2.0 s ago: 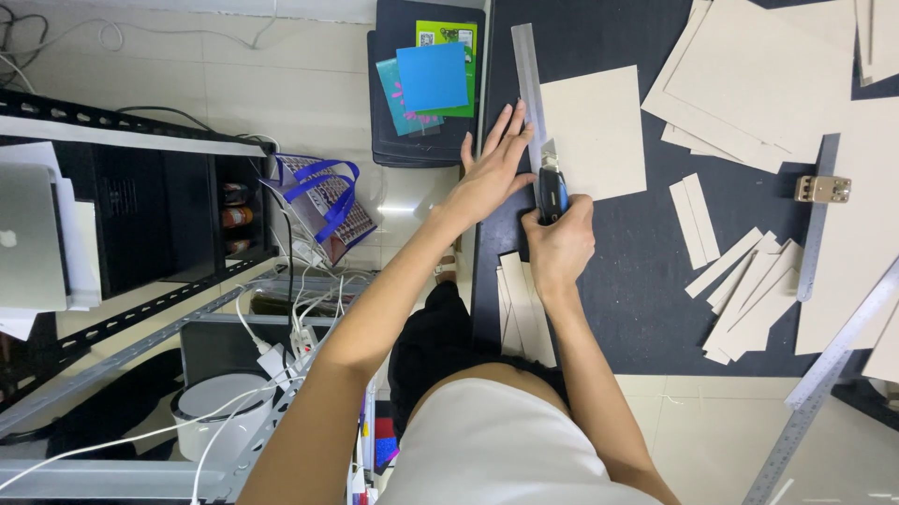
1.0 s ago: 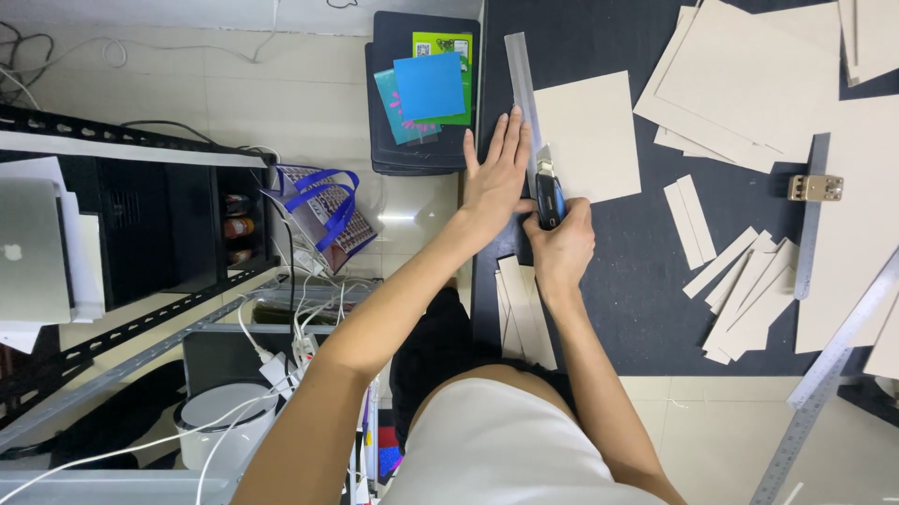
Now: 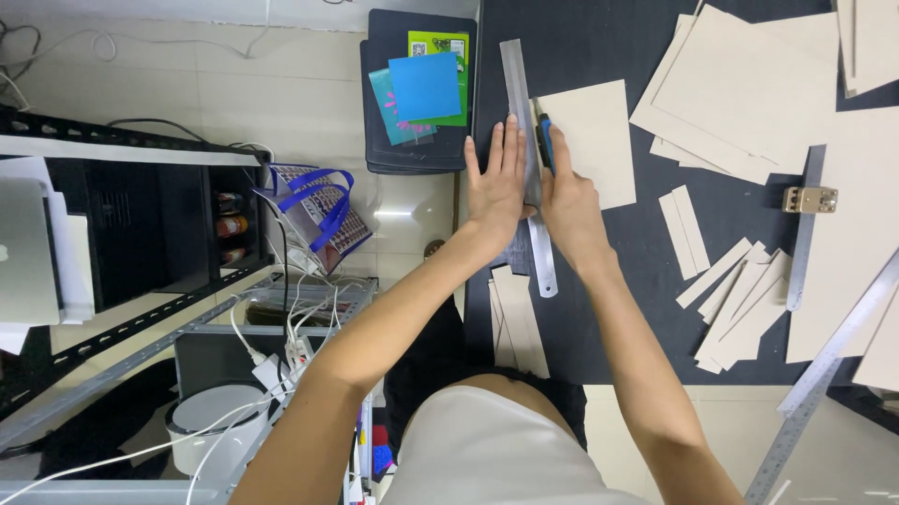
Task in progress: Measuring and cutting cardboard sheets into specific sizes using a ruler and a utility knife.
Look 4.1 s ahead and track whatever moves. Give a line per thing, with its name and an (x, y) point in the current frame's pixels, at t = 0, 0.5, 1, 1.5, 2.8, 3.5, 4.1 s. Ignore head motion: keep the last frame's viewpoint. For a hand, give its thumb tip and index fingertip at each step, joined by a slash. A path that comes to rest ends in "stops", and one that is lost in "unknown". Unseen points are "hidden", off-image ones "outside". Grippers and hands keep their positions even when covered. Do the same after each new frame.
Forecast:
steel ruler: (530, 168) (529, 166) (528, 171) (532, 171) (595, 179) (598, 189) (589, 169)
blue and black utility knife: (546, 143) (562, 253) (540, 132) (561, 262) (663, 225) (536, 178) (626, 216)
narrow cardboard strip: hidden hidden hidden hidden (534, 199) (524, 195) (514, 317)
left hand: (530, 211)/(523, 133) (530, 207)/(522, 132) (527, 209)/(522, 133) (534, 214)/(523, 130) (505, 155)/(502, 138) (527, 212)/(502, 149) (513, 277)/(507, 264)
right hand: (546, 176)/(550, 131) (565, 290)/(558, 241) (545, 161)/(542, 118) (567, 299)/(561, 255) (611, 250)/(634, 248) (547, 213)/(538, 170) (585, 259)/(622, 247)

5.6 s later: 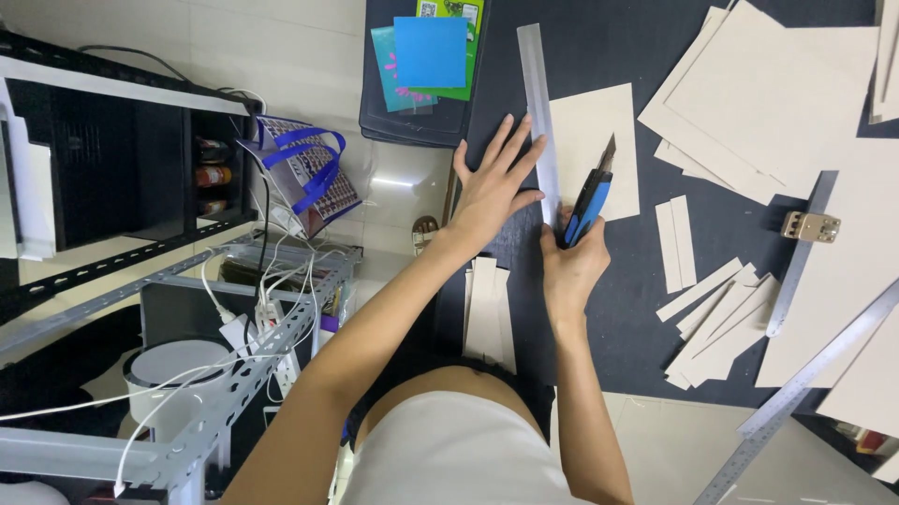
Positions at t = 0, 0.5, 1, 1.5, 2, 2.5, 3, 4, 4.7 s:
steel ruler: (545, 151) (546, 153) (545, 154) (543, 164) (544, 164) (545, 167) (544, 164) (544, 175) (618, 188)
blue and black utility knife: (590, 198) (586, 198) (583, 200) (561, 149) (574, 265) (557, 144) (570, 279) (588, 209) (677, 290)
left hand: (545, 195)/(547, 141) (550, 195)/(544, 143) (550, 201)/(541, 142) (543, 219)/(539, 146) (543, 220)/(537, 146) (544, 220)/(538, 146) (548, 217)/(539, 145) (543, 214)/(539, 144) (540, 174)/(528, 149)
right hand: (547, 228)/(571, 217) (547, 231)/(569, 218) (548, 233)/(570, 221) (564, 187)/(567, 139) (581, 317)/(573, 265) (564, 178)/(559, 131) (581, 325)/(578, 277) (547, 263)/(592, 241) (612, 277)/(659, 281)

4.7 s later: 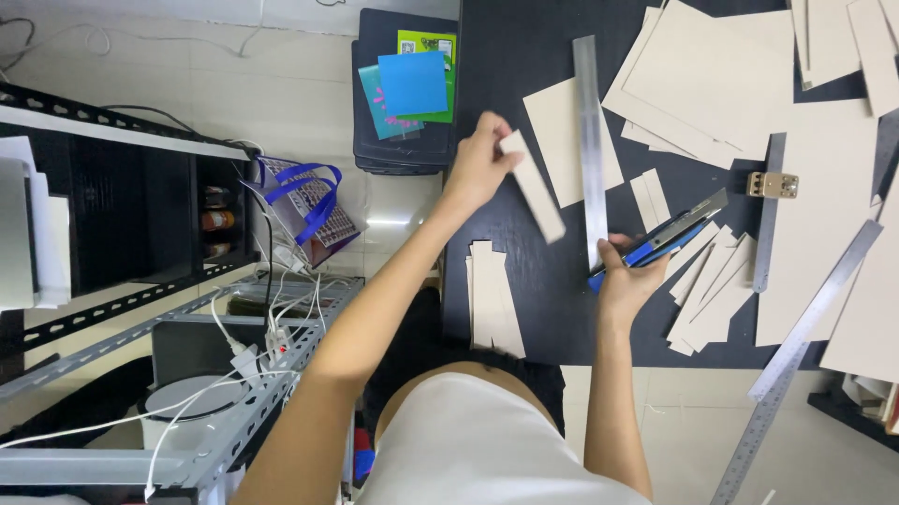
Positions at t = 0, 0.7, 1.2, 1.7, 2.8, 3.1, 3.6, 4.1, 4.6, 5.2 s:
steel ruler: (591, 157) (554, 147) (512, 140) (503, 136) (501, 138) (501, 136) (504, 137) (506, 144) stops
blue and black utility knife: (657, 241) (630, 172) (570, 133) (544, 165) (542, 166) (543, 165) (545, 162) (534, 130) (511, 127) (508, 103)
beige cardboard sheet: (569, 140) (576, 136) (528, 130) stops
narrow cardboard strip: (534, 185) (496, 294) stops
left hand: (522, 158)/(509, 136) (560, 188)/(560, 141) (511, 189)/(508, 135) (508, 181)/(499, 139) (510, 137)/(495, 111) (501, 138)/(495, 133) (513, 187)/(498, 129) (510, 192)/(496, 135) stops
right hand: (599, 240)/(641, 236) (588, 198)/(622, 188) (527, 175)/(568, 155) (511, 199)/(538, 187) (510, 202)/(534, 187) (511, 201)/(533, 187) (510, 199)/(534, 183) (532, 167)/(543, 120) (520, 159)/(507, 117) (518, 132)/(510, 91)

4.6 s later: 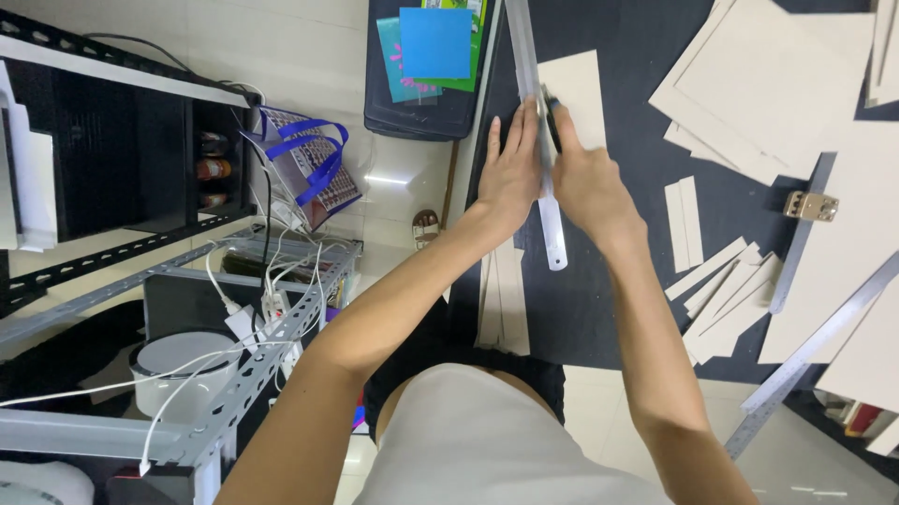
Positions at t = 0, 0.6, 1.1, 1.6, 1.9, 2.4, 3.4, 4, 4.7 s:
steel ruler: (538, 135) (541, 136) (540, 136) (539, 139) (581, 131) (603, 138) (565, 139) (568, 128) (569, 132)
blue and black utility knife: (556, 123) (557, 97) (562, 204) (572, 160) (650, 187) (669, 188) (620, 165) (606, 156) (617, 163)
beige cardboard sheet: (573, 115) (573, 115) (573, 115) (573, 115) (573, 115) (573, 115) (586, 129) (592, 118) (595, 117)
narrow cardboard strip: hidden hidden hidden hidden (542, 136) (541, 165) (495, 289) stops
left hand: (537, 188)/(532, 120) (539, 192)/(532, 126) (540, 195)/(534, 120) (534, 164)/(534, 110) (544, 128)/(518, 56) (522, 127)/(514, 105) (568, 171)/(568, 114) (561, 162)/(566, 109) (560, 164)/(563, 112)
right hand: (562, 160)/(553, 111) (564, 131)/(561, 83) (567, 240)/(562, 193) (534, 210)/(573, 194) (590, 209)/(617, 211) (610, 211)/(636, 212) (571, 196)/(609, 193) (568, 190)/(591, 180) (571, 200)/(595, 185)

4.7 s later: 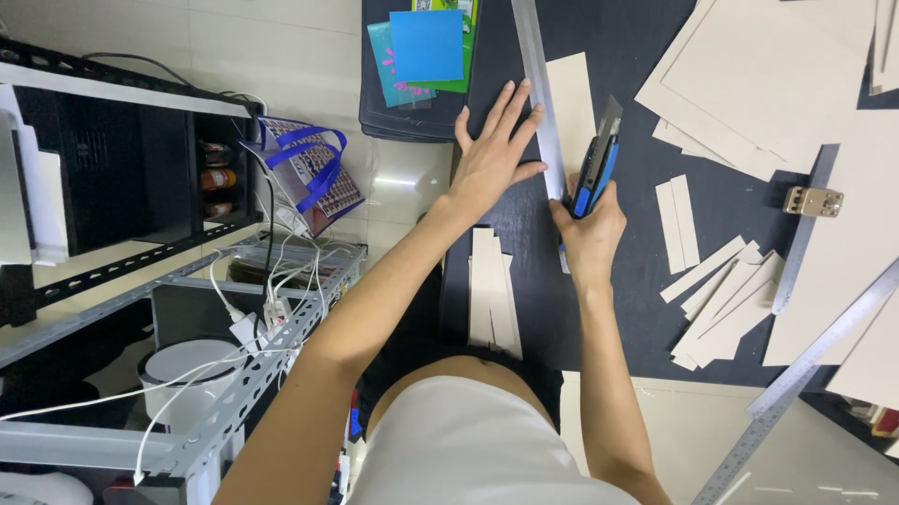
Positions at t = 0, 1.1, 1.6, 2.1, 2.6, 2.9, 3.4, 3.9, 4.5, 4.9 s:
steel ruler: (548, 133) (546, 133) (547, 132) (546, 135) (549, 136) (549, 137) (544, 136) (545, 132) (547, 146) (606, 142)
blue and black utility knife: (597, 164) (577, 162) (580, 163) (558, 98) (577, 231) (598, 223) (550, 100) (574, 234) (587, 174) (689, 240)
left hand: (542, 166)/(542, 113) (543, 164)/(541, 113) (551, 172)/(539, 110) (550, 182)/(540, 98) (551, 190)/(539, 101) (553, 193)/(538, 104) (545, 191)/(535, 105) (547, 189)/(535, 106) (541, 143)/(536, 83) (541, 147)/(528, 96)
right hand: (552, 203)/(576, 187) (552, 203)/(573, 194) (553, 203)/(571, 197) (558, 132)/(573, 82) (582, 263)/(584, 207) (613, 216)/(604, 187) (561, 135)/(556, 91) (587, 273)/(580, 230) (548, 225)/(583, 207) (615, 237)/(653, 239)

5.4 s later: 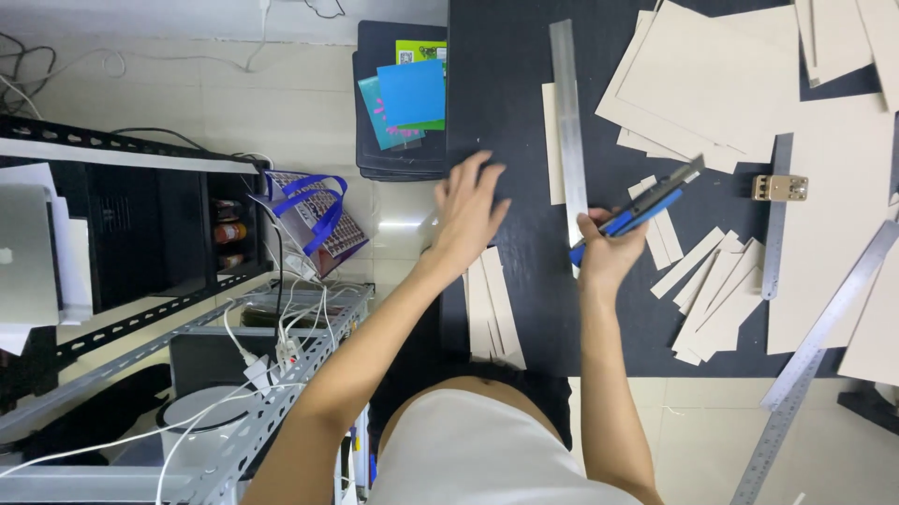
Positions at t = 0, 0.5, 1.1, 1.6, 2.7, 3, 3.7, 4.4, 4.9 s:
steel ruler: (572, 147) (565, 136) (498, 142) (492, 144) (494, 143) (494, 145) (497, 151) stops
blue and black utility knife: (639, 210) (609, 159) (540, 172) (533, 173) (538, 179) (538, 179) (499, 127) (507, 117) (507, 186)
beige cardboard sheet: (558, 143) (574, 141) (507, 152) stops
left hand: (504, 207)/(503, 170) (582, 167)/(589, 120) (508, 179)/(496, 128) (506, 181)/(496, 140) (507, 181)/(493, 141) (507, 179)/(492, 139) (501, 192)/(483, 142) (508, 215)/(487, 134) (500, 202)/(482, 147)
right hand: (578, 214)/(616, 210) (549, 195)/(598, 185) (503, 213)/(538, 198) (505, 215)/(526, 198) (508, 224)/(527, 202) (509, 224)/(527, 202) (506, 161)/(500, 116) (516, 149)/(514, 103) (514, 215)/(506, 173)

